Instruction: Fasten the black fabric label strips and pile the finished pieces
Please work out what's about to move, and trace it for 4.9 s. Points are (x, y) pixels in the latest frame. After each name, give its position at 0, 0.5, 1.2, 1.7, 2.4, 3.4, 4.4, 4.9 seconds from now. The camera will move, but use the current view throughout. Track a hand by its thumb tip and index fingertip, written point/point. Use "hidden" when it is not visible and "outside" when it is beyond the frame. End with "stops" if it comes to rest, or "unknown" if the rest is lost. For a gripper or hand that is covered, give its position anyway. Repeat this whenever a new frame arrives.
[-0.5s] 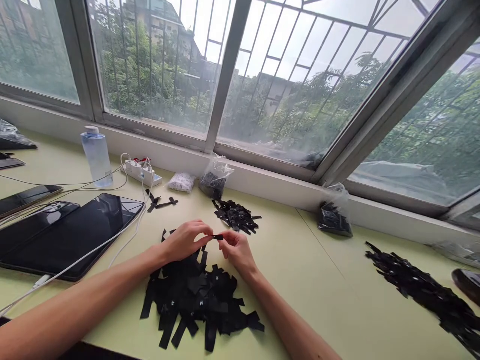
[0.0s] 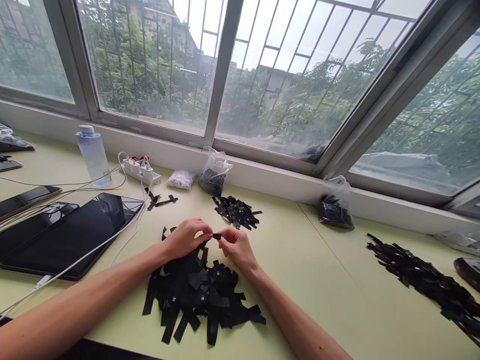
left hand: (212, 236)/(213, 238) (212, 236)/(212, 239) (209, 229)/(211, 231) (212, 236)/(213, 237) (210, 236)/(207, 238) (218, 230)/(215, 237) stops
right hand: (217, 236)/(216, 240) (217, 239)/(219, 246) (219, 232)/(222, 242) (224, 228)/(227, 235) (221, 230)/(224, 238) (219, 230)/(221, 241) (217, 233)/(215, 238) (219, 231)/(220, 239)

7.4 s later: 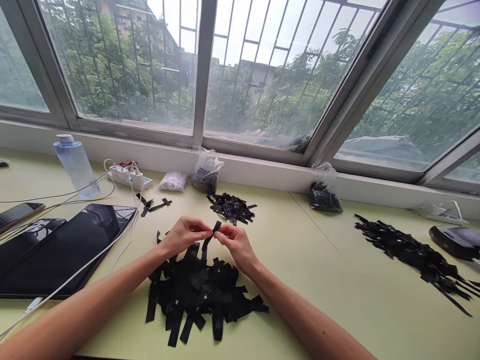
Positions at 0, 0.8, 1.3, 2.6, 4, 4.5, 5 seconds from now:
black fabric label strip: (213, 232) (212, 232) (237, 220) (233, 223) hidden hidden hidden
black fabric label strip: hidden hidden hidden (205, 238) (213, 238) (215, 238) (211, 230)
left hand: (214, 235)/(215, 234) (211, 233)/(213, 231) (202, 230)/(206, 230) (203, 234)/(205, 237) (208, 240)/(212, 240) (207, 239)/(212, 238) (206, 234)/(210, 234)
right hand: (215, 233)/(213, 235) (214, 231)/(213, 234) (235, 224)/(234, 226) (209, 242)/(206, 241) (213, 237)/(209, 238) (214, 237)/(210, 235) (215, 233)/(216, 237)

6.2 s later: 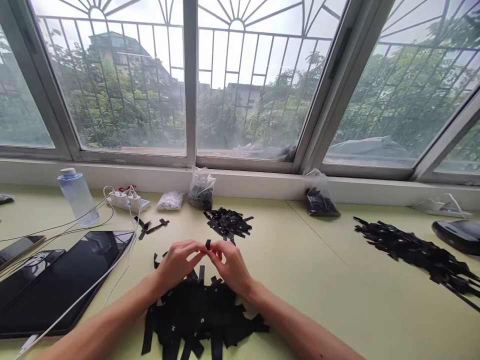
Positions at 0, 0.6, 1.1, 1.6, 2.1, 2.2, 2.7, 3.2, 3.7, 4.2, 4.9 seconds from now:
left hand: (204, 253)/(207, 253) (206, 250)/(209, 251) (207, 255)/(209, 257) (205, 254)/(208, 257) (203, 255)/(205, 259) (203, 256)/(203, 259) (201, 262)/(199, 266) (206, 258)/(200, 263) (198, 249)/(200, 252) (200, 251)/(208, 247) (203, 254)/(211, 246)
right hand: (208, 252)/(209, 254) (212, 250)/(210, 253) (212, 250)/(212, 252) (212, 251)/(209, 253) (211, 256)/(206, 257) (211, 257)/(205, 260) (204, 264)/(207, 272) (207, 257)/(210, 266) (222, 251)/(218, 253) (216, 254)/(209, 254) (217, 254)/(213, 257)

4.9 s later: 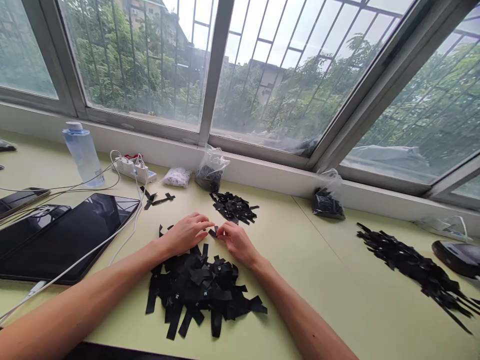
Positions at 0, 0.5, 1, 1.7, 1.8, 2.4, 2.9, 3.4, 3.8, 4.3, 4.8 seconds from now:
black fabric label strip: (214, 232) (218, 233) (216, 232) (213, 232) (215, 231) (214, 231) (216, 231) (222, 225) (224, 229) (225, 233) (217, 233)
small metal fastener: hidden hidden hidden hidden hidden (207, 210) (207, 210) (207, 210) (208, 209) (209, 208) (211, 226)
left hand: (208, 233)/(217, 227) (215, 236)/(218, 235) (215, 234)/(217, 235) (210, 229)/(213, 230) (213, 234)/(217, 232) (212, 234)/(216, 231) (209, 224)/(211, 224) (200, 218)/(203, 218) (207, 209)/(207, 207) (208, 211)/(209, 216) (210, 225)/(211, 227)
right hand: (221, 235)/(217, 238) (221, 232)/(217, 236) (217, 233)/(215, 236) (219, 234)/(216, 236) (218, 233)/(215, 235) (218, 232)/(214, 231) (218, 232)/(219, 224) (225, 229)/(224, 221) (225, 230)/(221, 225) (223, 227)/(220, 226) (217, 233)/(216, 227)

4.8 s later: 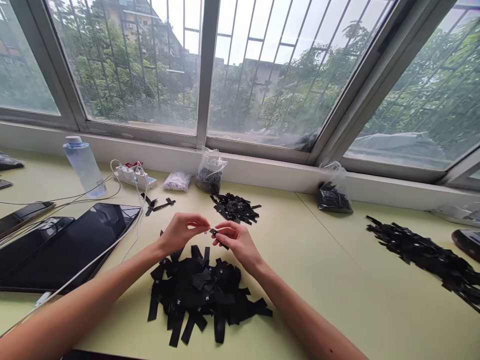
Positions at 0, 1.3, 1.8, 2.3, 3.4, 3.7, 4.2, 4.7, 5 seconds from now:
black fabric label strip: (217, 235) (215, 233) (214, 235) (210, 236) (215, 237) (214, 238) (220, 249) (216, 242) (216, 242)
left hand: (209, 227)/(211, 229) (212, 238)/(219, 230) (215, 243)/(222, 234) (212, 240)/(215, 236) (209, 239)/(213, 238) (208, 239)/(212, 238) (207, 242)/(209, 242) (208, 239)/(209, 240) (209, 238)/(209, 238)
right hand: (216, 235)/(216, 229) (218, 235)/(214, 229) (219, 238)/(216, 239) (217, 238)/(212, 236) (214, 241)/(212, 238) (215, 241)/(209, 238) (217, 247)/(208, 243) stops

